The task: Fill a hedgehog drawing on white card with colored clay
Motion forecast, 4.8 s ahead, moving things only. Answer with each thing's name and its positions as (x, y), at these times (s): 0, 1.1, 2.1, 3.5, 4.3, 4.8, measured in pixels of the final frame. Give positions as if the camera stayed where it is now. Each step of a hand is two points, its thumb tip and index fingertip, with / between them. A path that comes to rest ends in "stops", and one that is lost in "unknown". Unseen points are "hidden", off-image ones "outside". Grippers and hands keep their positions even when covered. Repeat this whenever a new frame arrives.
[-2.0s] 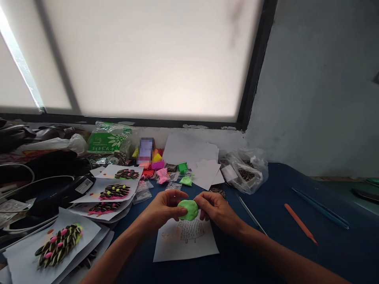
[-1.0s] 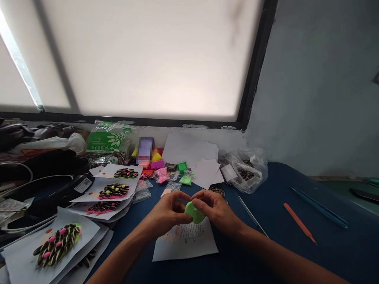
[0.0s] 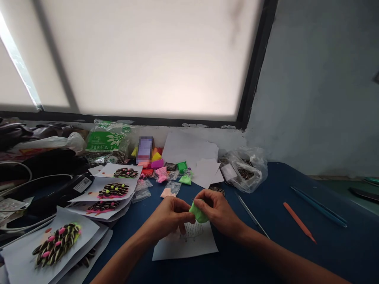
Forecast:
light green clay lump: (199, 211) (190, 205) (187, 227) stops
left hand: (198, 217)/(196, 221) (193, 197)/(188, 207) (180, 209)/(186, 205) (181, 213)/(185, 213) (184, 258)/(190, 208) (190, 249)/(193, 203)
right hand: (192, 200)/(193, 207) (190, 198)/(192, 205) (191, 220)/(190, 223) (202, 224)/(193, 219) (196, 229)/(193, 217) (189, 234)/(189, 216)

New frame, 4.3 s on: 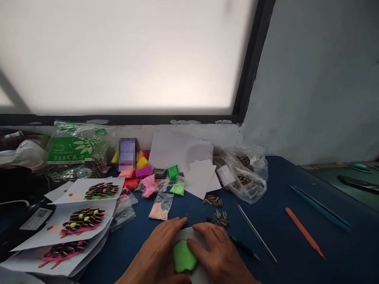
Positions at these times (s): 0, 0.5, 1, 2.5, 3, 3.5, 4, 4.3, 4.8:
white card with hedgehog outline: (187, 262) (179, 262) stops
left hand: outside/(185, 222) (186, 282)/(188, 222) (188, 276)/(185, 215) outside/(182, 228) outside/(180, 229) outside/(182, 227) outside/(181, 228) outside/(182, 226) outside/(182, 226)
right hand: (192, 257)/(187, 242) (183, 268)/(182, 241) (180, 272)/(177, 246) outside/(178, 266) outside/(177, 270) outside/(176, 258) (179, 283)/(174, 257) (179, 276)/(178, 251) (180, 273)/(177, 254)

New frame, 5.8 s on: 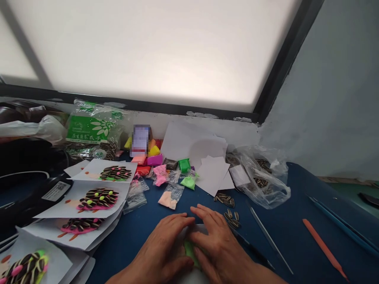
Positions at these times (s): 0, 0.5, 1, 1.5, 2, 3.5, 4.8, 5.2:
left hand: (186, 259)/(192, 223) (184, 260)/(192, 223) (184, 259)/(193, 223) (182, 262)/(193, 224) (183, 264)/(191, 224) (180, 262)/(191, 222) (184, 275)/(190, 221) (183, 275)/(190, 220)
right hand: (194, 250)/(187, 242) (197, 257)/(191, 249) (192, 259)/(190, 253) (195, 253)/(190, 250) (198, 253)/(190, 245) (204, 249)/(188, 234) (207, 253)/(191, 241) (205, 255)/(188, 240)

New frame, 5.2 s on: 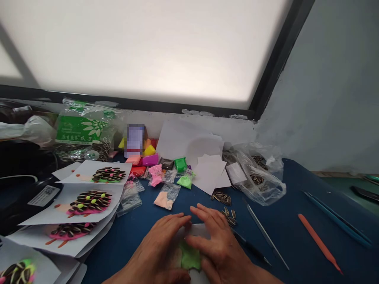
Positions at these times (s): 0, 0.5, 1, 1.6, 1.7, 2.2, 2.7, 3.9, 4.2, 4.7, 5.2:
light green clay lump: (191, 255) (193, 251) (190, 252) (191, 251) (193, 250) (189, 248) (190, 247) stops
left hand: (181, 275)/(187, 220) (179, 269)/(187, 218) (185, 266)/(191, 227) (188, 267)/(195, 228) (188, 265)/(193, 226) (192, 271)/(194, 222) (192, 278)/(194, 222) stops
right hand: (202, 255)/(185, 241) (215, 237)/(194, 227) (196, 263)/(188, 239) (205, 258)/(194, 242) (209, 251)/(197, 235) (197, 259)/(190, 241) (200, 258)/(190, 234) (206, 258)/(196, 244) (198, 272)/(190, 241) (203, 258)/(195, 230) (204, 259)/(195, 235)

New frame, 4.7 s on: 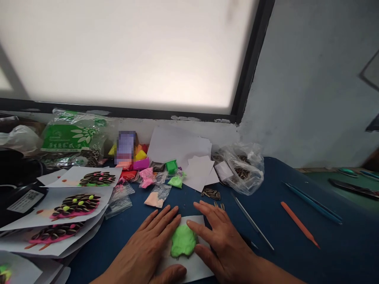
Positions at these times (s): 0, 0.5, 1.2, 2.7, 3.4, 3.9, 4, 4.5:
light green clay lump: (184, 241) (183, 241) (184, 241) (184, 223) stops
white card with hedgehog outline: (183, 249) (183, 249) (183, 249) (184, 229) stops
left hand: (180, 272)/(185, 217) (181, 270)/(185, 217) (182, 267)/(182, 215) (184, 246)/(190, 208) (180, 245)/(182, 194) stops
right hand: (194, 246)/(186, 222) (194, 247)/(186, 228) (203, 229)/(191, 215) (204, 229)/(192, 221) (195, 214)/(185, 209) (194, 220)/(183, 212) (194, 220)/(182, 209) (197, 221)/(187, 209)

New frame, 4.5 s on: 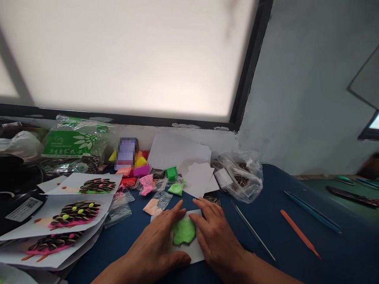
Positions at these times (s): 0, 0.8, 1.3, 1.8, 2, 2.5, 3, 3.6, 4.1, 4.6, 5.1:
left hand: (180, 257)/(182, 202) (181, 254)/(186, 209) stops
right hand: (197, 230)/(187, 217) (204, 242)/(187, 238) (197, 249)/(188, 241) (198, 242)/(191, 236) (199, 239)/(191, 235) (208, 240)/(191, 227) (195, 243)/(187, 229) (205, 226)/(191, 215) (198, 233)/(189, 227) (194, 231)/(184, 219) (191, 255)/(182, 243)

